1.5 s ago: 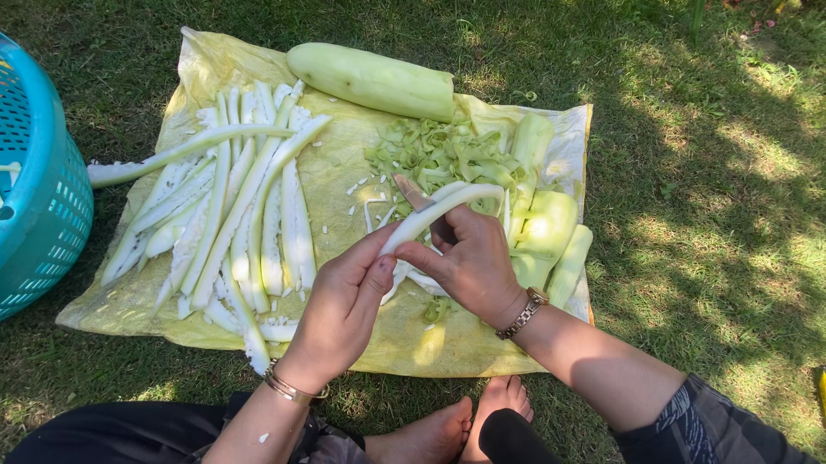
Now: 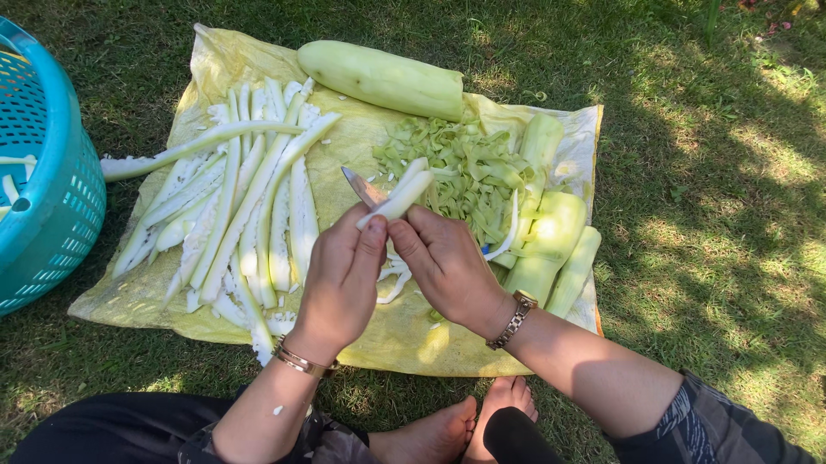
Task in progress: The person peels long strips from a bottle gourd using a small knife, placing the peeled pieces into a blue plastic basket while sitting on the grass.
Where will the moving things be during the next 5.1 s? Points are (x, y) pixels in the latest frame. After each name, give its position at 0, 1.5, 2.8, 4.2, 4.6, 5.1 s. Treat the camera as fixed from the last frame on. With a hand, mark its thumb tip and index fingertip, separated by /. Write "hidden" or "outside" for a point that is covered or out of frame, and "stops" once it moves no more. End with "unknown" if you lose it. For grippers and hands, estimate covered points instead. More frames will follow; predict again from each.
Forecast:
red-handled knife: (368, 193) (91, 173) (417, 218) (383, 314) (449, 176) (434, 177)
slit gourd strip: (403, 196) (11, 195) stops
long gourd strip with a dark spot: (307, 222) hidden (328, 210) (351, 288) (380, 300) (389, 295)
left hand: (378, 217)/(389, 238) (9, 280)/outside (342, 229)/(331, 226) (350, 214)/(372, 202) (397, 252)/(424, 230) (403, 242)/(422, 212)
right hand: (396, 229)/(405, 244) (59, 206)/(87, 192) (399, 238)/(408, 231) (374, 324)/(372, 290) (434, 227)/(470, 187) (421, 225)/(460, 199)

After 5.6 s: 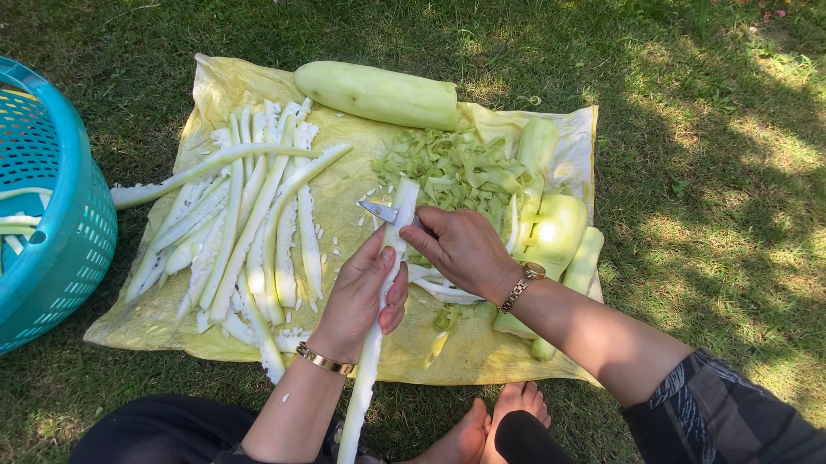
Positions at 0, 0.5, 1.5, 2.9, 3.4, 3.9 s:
red-handled knife: (394, 217) (409, 194) (407, 199) (402, 220) (402, 192) (377, 243)
long gourd strip with a dark spot: (379, 307) (385, 294) (394, 297) (384, 281) (399, 250) (400, 225)
left hand: (390, 251)/(408, 226) (388, 272)/(408, 237) (401, 268)/(418, 248) (402, 276)/(410, 237) (401, 298)/(414, 240) (397, 292)/(400, 234)
right hand: (402, 235)/(423, 238) (422, 207)/(426, 228) (420, 205)/(425, 239) (398, 239)/(417, 254) (414, 202)/(416, 235) (384, 258)/(403, 273)

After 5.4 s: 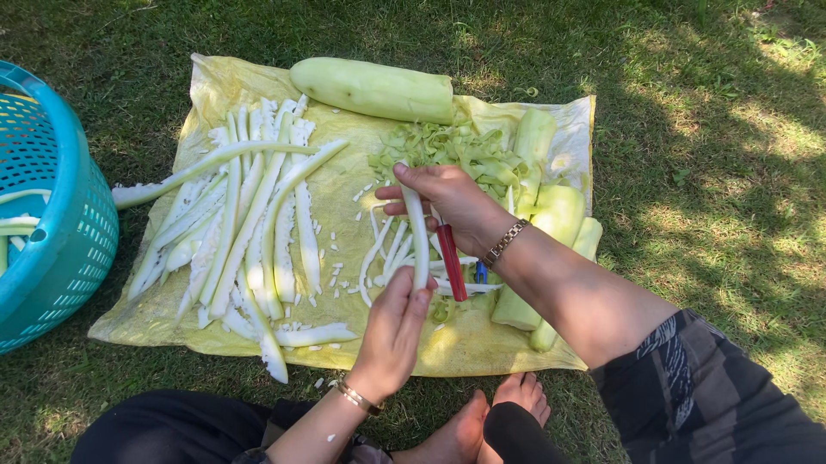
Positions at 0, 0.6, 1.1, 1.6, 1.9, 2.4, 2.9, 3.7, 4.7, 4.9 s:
red-handled knife: (445, 245) (392, 247) (395, 187) (383, 183) (379, 196) (375, 210) (342, 221) (426, 193) (454, 129) (433, 158)
long gourd strip with a dark spot: (418, 232) (332, 186) (339, 256) (365, 250) (377, 238) (373, 232) (357, 225) (335, 228) (391, 219) (384, 209)
left hand: (420, 294)/(428, 293) (316, 179)/(348, 185) (292, 184)/(333, 237) (334, 200)/(386, 231) (366, 219)/(401, 232) (369, 226)/(397, 217) (360, 215)/(383, 230) (303, 183)/(346, 204) (378, 227)/(398, 230) (370, 231)/(378, 192)
right hand: (404, 159)/(393, 189) (377, 278)/(381, 275) (394, 206)/(411, 210) (367, 250)/(409, 206) (370, 267)/(409, 220) (372, 249)/(411, 230) (365, 240)/(393, 249) (428, 195)/(455, 202) (420, 149)/(436, 167) (399, 202)/(442, 184)

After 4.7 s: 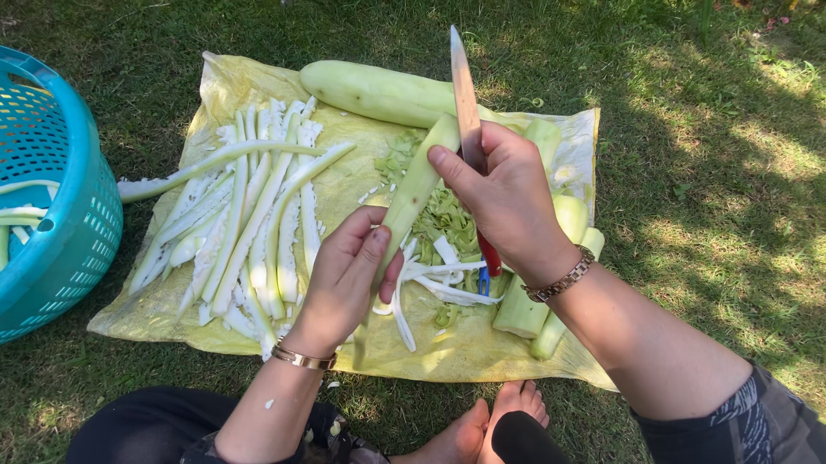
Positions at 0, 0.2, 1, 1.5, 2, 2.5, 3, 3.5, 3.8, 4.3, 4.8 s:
red-handled knife: (470, 129) (448, 157) (409, 165) (453, 109) (453, 172) (434, 191) (460, 167) (435, 205) (417, 219) (439, 203) (408, 219)
long gourd strip with a dark spot: (403, 217) (396, 206) (403, 194) (413, 205) (419, 218) (429, 219) (442, 208) (455, 208) stops
left hand: (390, 224)/(409, 227) (381, 227)/(391, 189) (384, 243)/(388, 196) (397, 229)/(405, 187) (408, 241)/(411, 188) (412, 241)/(417, 191) (401, 265)/(409, 220) (406, 252)/(415, 210) (415, 246)/(429, 216) (401, 242)/(409, 218) (415, 236)/(429, 216)
right hand: (436, 148)/(451, 166) (413, 200)/(456, 183) (392, 224)/(438, 195) (417, 152)/(437, 140) (420, 254)/(472, 191) (415, 247)/(437, 215) (468, 184)/(462, 214) (415, 260)/(430, 230) (419, 246)/(415, 235) (425, 246)/(448, 242) (426, 237)/(419, 240)

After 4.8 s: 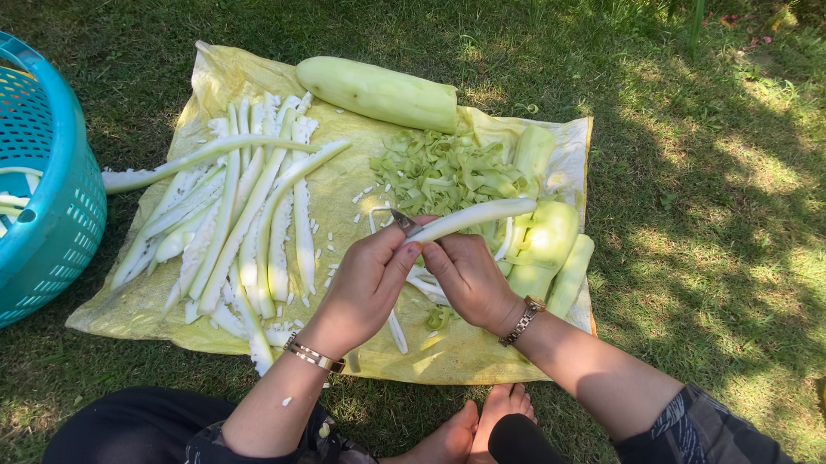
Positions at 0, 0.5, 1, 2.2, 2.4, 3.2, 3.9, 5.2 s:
red-handled knife: (407, 224) (456, 220) (426, 230) (425, 238) (415, 235) (431, 224) (439, 220) (429, 232)
long gourd strip with a dark spot: (458, 219) (464, 221) (464, 228) (449, 234) (448, 233) (439, 231) (428, 232) (430, 236)
left hand: (415, 243)/(430, 222) (407, 261)/(412, 232) (424, 252)/(441, 220) (413, 260)/(421, 228) (416, 254)/(426, 230) (403, 256)/(414, 226) (391, 265)/(401, 233) (401, 269)/(414, 232)
right hand: (425, 244)/(417, 245) (428, 251)/(444, 234) (428, 245)/(424, 230) (416, 256)/(421, 251) (423, 244)/(411, 241) (408, 254)/(416, 245) (413, 257)/(424, 210) (402, 265)/(416, 243)

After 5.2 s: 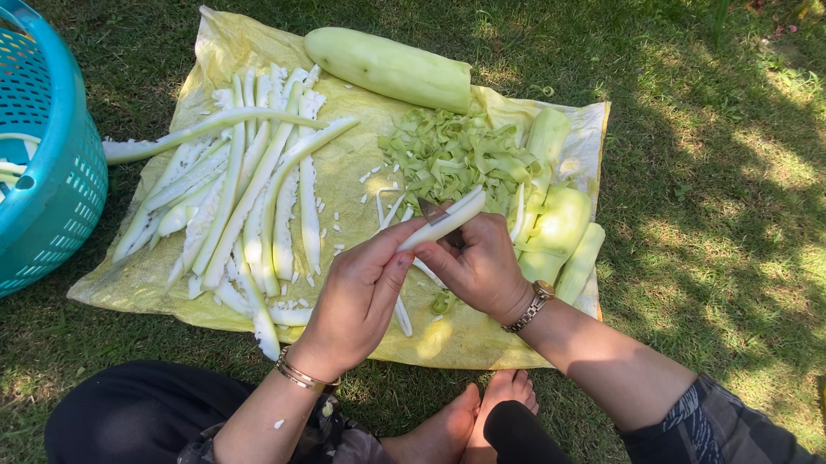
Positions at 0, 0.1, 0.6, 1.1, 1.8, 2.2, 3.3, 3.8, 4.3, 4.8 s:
red-handled knife: (439, 219) (435, 222) (400, 227) (436, 258) outside (94, 170) (440, 261) (458, 277) (511, 213) (495, 171)
long gourd strip with a dark spot: (441, 223) (442, 224) (444, 222) (359, 162) outside outside hidden hidden hidden hidden
tapered white gourd strip: (310, 213) (310, 213) (310, 213) (310, 213) (310, 213) (310, 213) (313, 208) (361, 190) (361, 272) (399, 300)
left hand: (411, 257)/(425, 219) (411, 252)/(422, 218) (410, 247)/(429, 221) (306, 184)/(334, 166) outside (32, 253)/(39, 257) (315, 211)/(312, 214) (379, 213)/(379, 205) (364, 250)/(404, 232) (394, 260)/(418, 228)
right hand: (411, 252)/(425, 231) (413, 250)/(421, 236) (418, 238)/(412, 254) (399, 222)/(391, 234) outside (74, 199)/(89, 182) (417, 264)/(416, 258) (429, 241)/(419, 257) (484, 213)/(479, 213) (465, 196)/(481, 192)

